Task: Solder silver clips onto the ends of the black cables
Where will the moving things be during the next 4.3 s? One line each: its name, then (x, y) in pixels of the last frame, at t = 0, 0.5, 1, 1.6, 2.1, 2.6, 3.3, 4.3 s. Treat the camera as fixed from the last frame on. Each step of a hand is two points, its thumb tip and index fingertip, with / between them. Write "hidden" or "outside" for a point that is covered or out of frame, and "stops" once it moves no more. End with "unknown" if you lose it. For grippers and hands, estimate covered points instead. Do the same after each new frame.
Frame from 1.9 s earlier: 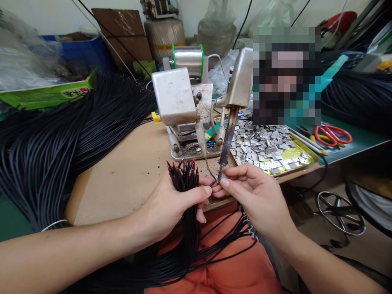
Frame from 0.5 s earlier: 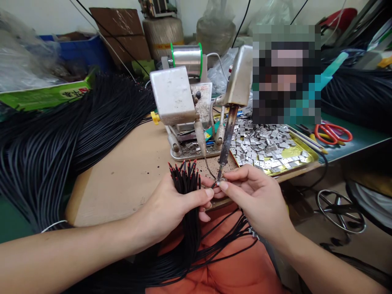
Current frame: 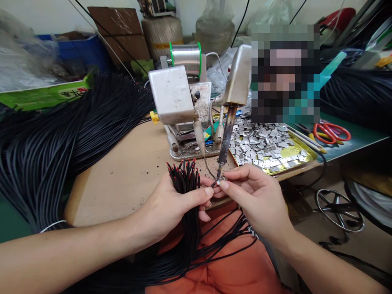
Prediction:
bundle of black cables with red tips: (186, 182) (185, 183) (185, 183) (185, 185) (190, 195) (193, 198) (189, 199) (185, 185)
small silver clip: (219, 182) (219, 183) (219, 183) (219, 185) (223, 211) hidden hidden hidden
left hand: (218, 190)/(212, 184) (217, 190)/(212, 184) (218, 191)/(214, 185) (221, 194)/(214, 187) (230, 212)/(220, 204) (229, 219)/(218, 207) (227, 216)/(219, 214) (218, 192)/(215, 189)
right hand: (220, 184)/(228, 180) (218, 186)/(228, 181) (219, 186)/(227, 180) (219, 187)/(228, 183) (226, 212)/(225, 221) (260, 213)/(251, 215) (223, 202)/(225, 209) (264, 148)/(265, 147)

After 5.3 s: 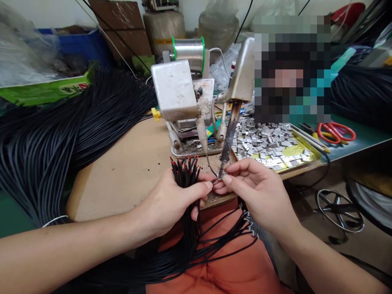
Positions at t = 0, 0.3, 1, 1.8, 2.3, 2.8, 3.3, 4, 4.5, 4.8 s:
bundle of black cables with red tips: (186, 176) (185, 175) (185, 176) (186, 177) (186, 178) (186, 179) (188, 189) (194, 199) (189, 192) (188, 192)
small silver clip: (223, 176) (223, 176) (224, 176) (221, 181) (221, 181) (220, 181) (238, 198) hidden hidden hidden
cream-handled utility knife: (311, 139) (311, 139) (311, 139) (311, 139) (311, 139) (311, 139) (311, 139) (311, 139) (308, 121) (377, 120)
left hand: (218, 184)/(214, 182) (217, 183)/(213, 180) (216, 183)/(214, 181) (218, 187)/(216, 186) (220, 186)/(216, 183) (222, 188)/(215, 182) (229, 196)/(220, 199) (231, 204)/(228, 219) (222, 193)/(220, 209) (220, 192)/(218, 208)
right hand: (223, 176)/(229, 173) (223, 176)/(229, 173) (225, 176)/(229, 173) (219, 185)/(232, 178) (219, 184)/(231, 179) (219, 184)/(231, 181) (244, 201)/(244, 201) (308, 134)/(312, 131) (301, 125)/(304, 133) (350, 127)/(355, 127)

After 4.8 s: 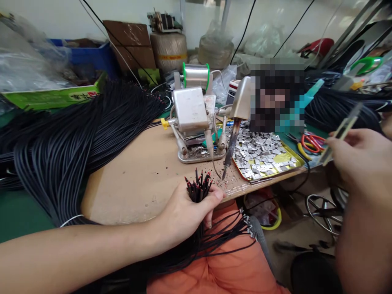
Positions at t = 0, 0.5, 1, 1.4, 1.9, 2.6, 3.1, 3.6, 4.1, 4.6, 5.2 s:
bundle of black cables with red tips: (198, 191) (192, 191) (192, 187) (193, 186) stops
cream-handled utility knife: (340, 136) (221, 243) (212, 231) (211, 230) (211, 230) (211, 231) (209, 234) (207, 235) (208, 234) (211, 233) (215, 239)
left hand: (226, 191)/(223, 205) (223, 196)/(220, 197) (223, 190)/(217, 193) (222, 189)/(218, 192) (222, 188)/(218, 192) (222, 188)/(219, 192) (223, 187)/(218, 192) (221, 192)/(218, 197) (221, 189)/(217, 193) (220, 187)/(219, 187) (222, 186)/(212, 189)
right hand: (325, 140)/(329, 139) (213, 237)/(204, 204) (209, 228)/(199, 191) (210, 223)/(198, 191) (212, 221)/(198, 191) (211, 221)/(198, 191) (212, 217)/(201, 193) (210, 224)/(199, 191) (209, 221)/(200, 193) (211, 232)/(202, 218) (210, 219)/(202, 215)

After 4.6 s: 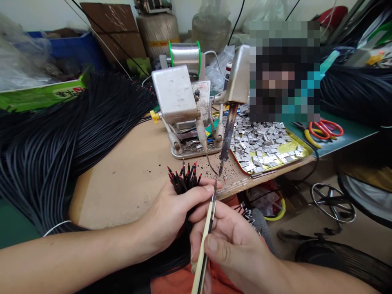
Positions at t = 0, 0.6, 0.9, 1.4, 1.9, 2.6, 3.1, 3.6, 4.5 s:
cream-handled utility knife: (204, 241) (209, 247) (211, 243) (214, 240) (216, 239) (222, 240) (224, 241) stops
left hand: (215, 185)/(215, 184) (217, 184)/(207, 188) (217, 184)/(213, 195) (219, 184)/(217, 191) (221, 183)/(219, 191) (222, 183)/(218, 194) (224, 185)/(218, 198) stops
right hand: (204, 240)/(195, 222) (204, 223)/(196, 217) (207, 219)/(196, 209) (213, 212)/(201, 207) (216, 209)/(202, 203) (220, 208)/(207, 211) (221, 210)/(212, 211) (220, 213)/(208, 211) (222, 211)/(210, 208)

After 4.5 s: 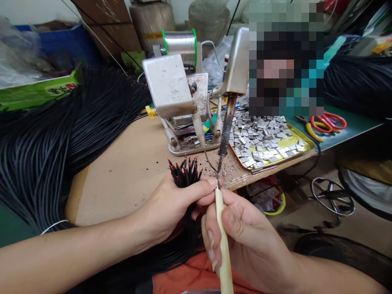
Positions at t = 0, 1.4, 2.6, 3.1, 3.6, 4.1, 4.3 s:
bundle of black cables with red tips: (186, 177) (191, 173) (192, 169) (191, 168) stops
cream-handled utility knife: (223, 239) (242, 188) (246, 191) (245, 183) (247, 177) stops
left hand: (223, 182)/(217, 196) (210, 179)/(210, 172) (215, 173)/(212, 183) (216, 172)/(213, 177) stops
right hand: (220, 208)/(208, 206) (235, 194)/(225, 180) (226, 186)/(219, 188) (229, 180)/(230, 181) (230, 175)/(226, 172) stops

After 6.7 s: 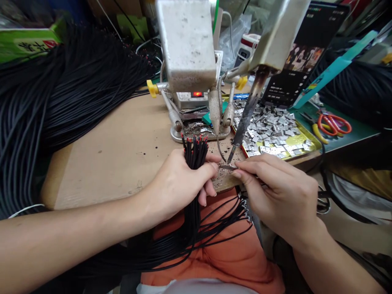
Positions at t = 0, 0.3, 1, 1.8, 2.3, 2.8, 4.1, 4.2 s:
bundle of black cables with red tips: (195, 158) (195, 157) (195, 156) (194, 156) (191, 167) (200, 177) (209, 189) (209, 189)
cream-handled utility knife: (258, 179) (261, 175) (261, 179) (258, 181) (337, 130) (318, 116) (355, 133) (355, 133)
left hand: (221, 164)/(222, 166) (227, 165)/(222, 167) (225, 166)/(223, 166) (225, 167)/(222, 167) (232, 169)/(217, 186) (236, 193)/(227, 194) (249, 203)/(237, 209) (249, 204)/(238, 208)
right hand: (240, 174)/(235, 171) (243, 172)/(239, 167) (240, 173)/(237, 173) (240, 176)/(236, 176) (328, 128)/(332, 128) (305, 123)/(307, 119) (273, 141)/(270, 146) (265, 149)/(265, 147)

